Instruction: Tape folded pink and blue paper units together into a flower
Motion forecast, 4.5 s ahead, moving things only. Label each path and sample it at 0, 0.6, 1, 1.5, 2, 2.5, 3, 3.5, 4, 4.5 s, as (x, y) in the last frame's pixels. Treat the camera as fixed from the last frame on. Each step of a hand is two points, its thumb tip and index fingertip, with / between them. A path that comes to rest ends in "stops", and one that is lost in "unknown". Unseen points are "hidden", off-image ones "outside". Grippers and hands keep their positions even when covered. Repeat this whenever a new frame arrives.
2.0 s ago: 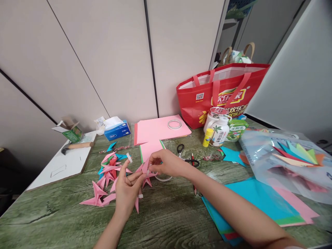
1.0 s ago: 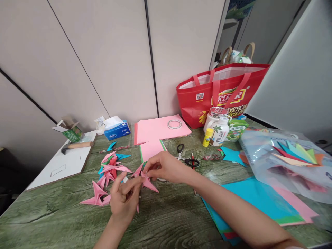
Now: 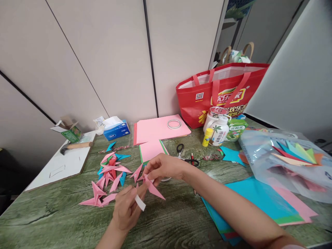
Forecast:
folded pink paper unit: (153, 188) (157, 171) (157, 173) (157, 175) stops
small white tape strip: (140, 203) (114, 159) (115, 159) (85, 174) (84, 174) (111, 162) (125, 160) (118, 160) (120, 160) (121, 159)
small white tape strip: hidden (141, 179) (141, 177) hidden hidden hidden hidden (144, 173) stops
left hand: (140, 192)/(132, 188) (131, 170)/(117, 160) (133, 170)/(118, 159) (115, 171)/(93, 171) (112, 173)/(92, 173) (132, 171)/(114, 162) (143, 173)/(128, 163) (138, 170)/(121, 161) (140, 172)/(123, 161) (141, 172)/(124, 160)
right hand: (148, 180)/(144, 179) (156, 166)/(152, 165) (142, 172)/(142, 174) (145, 171)/(137, 160) (127, 173)/(119, 161) (147, 165)/(137, 144) (147, 166)/(142, 146) (145, 170)/(146, 168) stops

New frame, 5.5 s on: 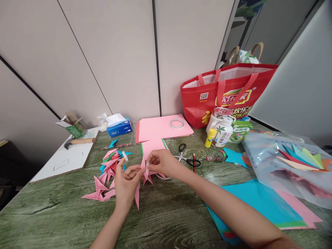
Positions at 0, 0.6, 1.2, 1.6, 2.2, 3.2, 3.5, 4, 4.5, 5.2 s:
folded pink paper unit: (144, 167) (145, 166) (147, 172) (151, 179) (150, 182) (151, 190) stops
small white tape strip: (125, 156) (127, 155) (131, 158) (142, 181) (138, 190) (146, 164) (147, 162) (146, 162) (145, 160) (144, 159)
left hand: (144, 169)/(127, 157) (146, 170)/(129, 156) (147, 173)/(131, 159) (143, 180)/(145, 172) (142, 187)/(137, 179) (148, 171)/(147, 164) (128, 164)/(126, 156) (120, 167)/(118, 166) (122, 166)/(123, 166) (127, 167)/(129, 167)
right hand: (149, 168)/(147, 166) (148, 173)/(148, 165) (153, 165)/(150, 168) (155, 168)/(153, 172) (152, 173)/(146, 165) (148, 163)/(148, 165) (149, 161)/(149, 160) (148, 161)/(148, 161) (149, 161)/(147, 160) (149, 161)/(145, 160)

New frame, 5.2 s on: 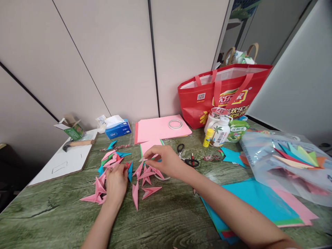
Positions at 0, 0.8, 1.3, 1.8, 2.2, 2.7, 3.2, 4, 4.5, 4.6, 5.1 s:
folded red paper unit: (124, 165) (126, 162) (137, 162) (138, 163) (138, 161) (139, 162) (134, 162) (137, 166) (124, 155) (128, 154) (128, 154)
folded blue paper unit: (122, 155) (122, 155) (122, 155) (122, 155) (122, 155) (122, 155) (122, 155) (122, 155) (122, 155) (122, 151) (119, 142)
left hand: (126, 168)/(128, 169) (127, 164)/(121, 159) (131, 163)/(137, 163) (136, 165)/(136, 165) (139, 164)/(136, 164) (136, 165)/(136, 161) (140, 166)/(136, 164) (138, 164)/(136, 171) (118, 153)/(118, 149) (119, 152)/(120, 148) (120, 145)/(120, 148)
right hand: (147, 162)/(143, 161) (147, 161)/(142, 156) (147, 165)/(139, 144) (142, 166)/(140, 146) (144, 167)/(142, 144) (147, 161)/(139, 145) (148, 164)/(139, 143) (143, 169)/(141, 141) (148, 159)/(144, 137) (148, 158)/(144, 137) (150, 154)/(147, 134)

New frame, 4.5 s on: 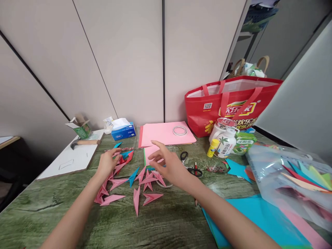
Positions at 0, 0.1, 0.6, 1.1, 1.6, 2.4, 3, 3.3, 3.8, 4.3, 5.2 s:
folded blue paper unit: (125, 154) (127, 154) (125, 145) (149, 168) (149, 173) (150, 167) (151, 166) (150, 168) (155, 182) (156, 186) (157, 186)
small white tape strip: hidden hidden hidden (155, 139) (152, 140) (153, 173) (154, 172) (154, 172) (156, 174) hidden hidden
left hand: (123, 155)/(123, 151) (124, 155)/(125, 150) (126, 148)/(125, 151) (153, 172)/(147, 168) (153, 175)/(150, 172) (154, 175)/(151, 170) (155, 175)/(152, 171) (155, 174)/(152, 172) (147, 179)/(154, 180) (148, 185)/(155, 184) (149, 186)/(157, 183)
right hand: (152, 165)/(151, 143) (152, 164)/(151, 142) (155, 160)/(154, 140) (149, 161)/(156, 140) (151, 164)/(153, 142) (154, 167)/(156, 168) (154, 167)/(157, 168) (154, 168)/(156, 169) (155, 175)/(157, 176) (155, 178)/(156, 179) (151, 173)/(151, 175)

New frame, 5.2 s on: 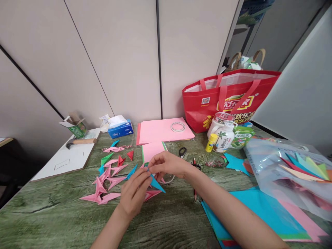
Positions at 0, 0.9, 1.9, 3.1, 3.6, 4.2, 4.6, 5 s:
folded blue paper unit: (155, 183) (138, 169) stops
white double-sided tape roll: (165, 176) (163, 168) (143, 167) (145, 181) (157, 183) (157, 183) (154, 185) (165, 193)
black-handled scissors: (186, 160) hidden (183, 159) (170, 180) (171, 176) (172, 176) (178, 172) (178, 178)
left hand: (146, 183)/(154, 179) (157, 182)/(157, 171) (149, 169)/(142, 153) (146, 177)/(147, 172) (157, 185)/(163, 187) (158, 186)/(164, 186) (156, 186)/(151, 162) (156, 190)/(137, 157)
right hand: (148, 170)/(149, 171) (159, 166)/(158, 157) (191, 162)/(184, 155) (169, 178)/(162, 166) (176, 177)/(165, 165) (176, 172)/(169, 166) (178, 170)/(175, 161) (164, 176)/(168, 173)

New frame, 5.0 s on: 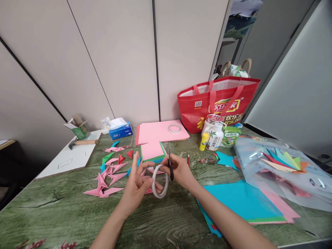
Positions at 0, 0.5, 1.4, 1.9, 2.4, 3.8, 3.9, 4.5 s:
white double-sided tape roll: (160, 182) (162, 175) (154, 173) (154, 171) (159, 179) (146, 171) (148, 171) (152, 174)
black-handled scissors: (171, 166) (173, 162) (165, 170) (167, 166) (170, 166) (162, 174) (162, 173) (165, 172)
left hand: (153, 178)/(136, 152) (154, 181)/(131, 153) (154, 180)/(139, 160) (153, 178)/(131, 156) (157, 183)/(124, 154) (148, 178)/(120, 164) (149, 178)/(122, 164) (153, 182)/(128, 164)
right hand: (160, 169)/(164, 167) (163, 164)/(168, 162) (170, 173)/(164, 165) (170, 168)/(167, 164) (161, 169)/(162, 169) (157, 182)/(156, 167) (159, 181)/(157, 167) (161, 178)/(161, 168)

